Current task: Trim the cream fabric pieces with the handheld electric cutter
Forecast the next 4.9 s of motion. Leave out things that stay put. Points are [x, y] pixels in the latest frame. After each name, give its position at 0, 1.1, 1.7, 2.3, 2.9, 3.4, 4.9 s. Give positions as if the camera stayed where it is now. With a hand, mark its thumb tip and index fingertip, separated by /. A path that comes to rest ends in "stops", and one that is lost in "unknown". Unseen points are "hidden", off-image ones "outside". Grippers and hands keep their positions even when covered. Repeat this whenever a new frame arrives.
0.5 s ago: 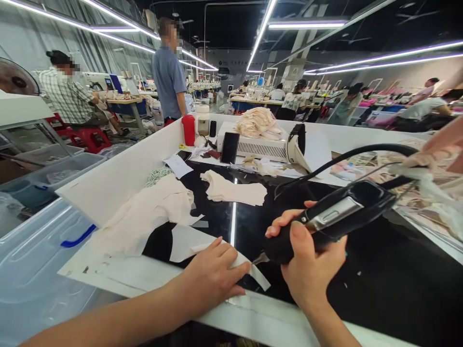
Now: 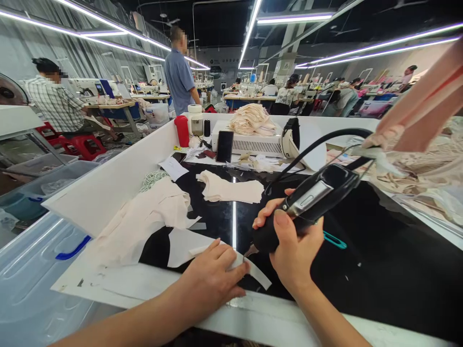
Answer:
black handheld electric cutter: [305, 203] [284, 194] [286, 194] [283, 197] [283, 196] [284, 198] [330, 213]
cream fabric piece: [205, 250] [203, 249] [203, 249] [202, 249] [203, 250] [202, 250] [218, 246]
left hand: [243, 293]/[248, 266] [242, 293]/[248, 267] [243, 291]/[248, 268] [242, 293]/[247, 269] [243, 290]/[245, 268] [243, 287]/[245, 266] [219, 253]/[221, 247]
right hand: [272, 207]/[287, 199] [258, 199]/[268, 198] [257, 200]/[271, 195] [255, 201]/[270, 194] [256, 200]/[271, 194] [255, 201]/[269, 196] [292, 219]/[302, 203]

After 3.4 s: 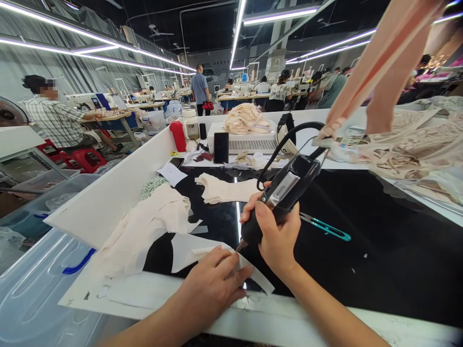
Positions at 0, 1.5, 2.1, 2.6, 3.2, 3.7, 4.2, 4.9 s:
black handheld electric cutter: [281, 195] [326, 206] [321, 209] [321, 208] [322, 209] [322, 209] [319, 205] [306, 200]
cream fabric piece: [206, 254] [222, 249] [223, 254] [216, 257] [217, 254] [217, 255] [219, 252] [220, 252]
left hand: [250, 288]/[250, 267] [224, 255]/[225, 249] [226, 252]/[220, 257] [248, 272]/[252, 274] [245, 273]/[247, 267] [242, 271]/[249, 266] [247, 275]/[251, 266] [249, 275]/[253, 268]
right hand: [252, 201]/[266, 195] [289, 216]/[299, 199] [283, 218]/[294, 201] [284, 219]/[294, 202] [283, 218]/[293, 201] [284, 218]/[294, 201] [284, 211]/[296, 196] [273, 204]/[287, 191]

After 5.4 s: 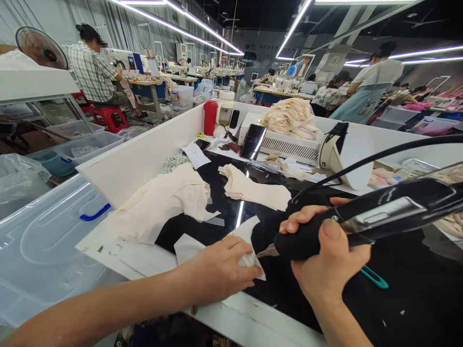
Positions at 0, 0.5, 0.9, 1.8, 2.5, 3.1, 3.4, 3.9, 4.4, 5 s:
black handheld electric cutter: [373, 219] [391, 249] [401, 253] [378, 233] [388, 243] [388, 243] [380, 241] [372, 238] [354, 223] [344, 213]
cream fabric piece: [227, 246] [241, 269] [241, 276] [242, 282] [228, 288] [222, 283] [220, 284] [217, 284] stops
left hand: [255, 278]/[259, 271] [263, 309]/[259, 287] [249, 286]/[253, 275] [251, 289]/[257, 277] [249, 256]/[256, 257] [239, 257]/[247, 255] [235, 279]/[247, 262] [233, 281]/[248, 266] stops
right hand: [317, 213]/[334, 205] [339, 243]/[351, 224] [340, 244]/[350, 226] [325, 223]/[342, 214] [330, 234]/[344, 220] [323, 235]/[337, 222] [315, 233]/[333, 221] [309, 229]/[329, 224] [299, 218]/[319, 216] [297, 209]/[319, 204]

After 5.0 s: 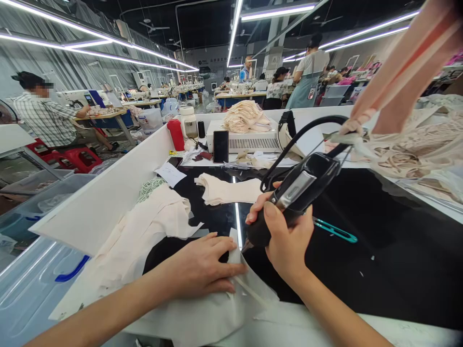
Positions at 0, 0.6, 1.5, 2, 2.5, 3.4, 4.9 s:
black handheld electric cutter: [292, 194] [288, 188] [310, 179] [420, 183] stops
cream fabric piece: [218, 304] [218, 303] [237, 274] [240, 274] [263, 280] [229, 233] [225, 190]
left hand: [236, 293]/[246, 270] [237, 292]/[247, 269] [227, 241]/[240, 239] [222, 237]/[230, 251] [228, 228]/[236, 237] [220, 200]/[218, 217] [211, 174]/[207, 181]
right hand: [260, 201]/[277, 191] [259, 196]/[275, 189] [274, 189]/[281, 181] [310, 213]/[306, 212] [261, 233]/[249, 253] [226, 210]/[235, 223] [235, 193]/[230, 189]

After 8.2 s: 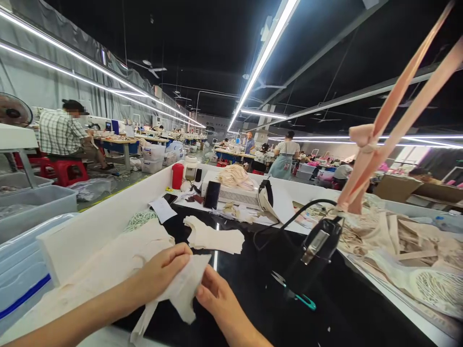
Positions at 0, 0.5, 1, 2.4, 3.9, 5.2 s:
black handheld electric cutter: [313, 253] [313, 253] [313, 253] [313, 253] [311, 249] [254, 223]
cream fabric piece: [177, 284] [180, 301] [176, 296] [190, 314] [202, 315] [201, 329]
left hand: [193, 253]/[184, 268] [202, 269]/[187, 283] [199, 265]/[186, 279] [215, 278]/[202, 291] [225, 325]/[232, 336] [230, 327]/[238, 342]
right hand: [199, 289]/[184, 268] [194, 295]/[181, 294] [179, 321]/[182, 323] outside [303, 259]/[311, 246] [269, 242]/[274, 234]

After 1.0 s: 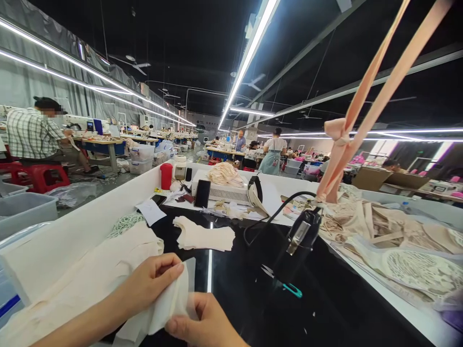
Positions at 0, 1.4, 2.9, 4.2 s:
black handheld electric cutter: [298, 241] [298, 241] [295, 242] [247, 225]
cream fabric piece: [165, 301] [181, 317] [194, 316] [193, 330]
left hand: [188, 266]/[176, 282] [206, 278]/[193, 292] [217, 324]/[224, 334] [222, 324]/[230, 338]
right hand: [167, 327]/[173, 328] outside [288, 251]/[296, 238] [256, 237]/[261, 229]

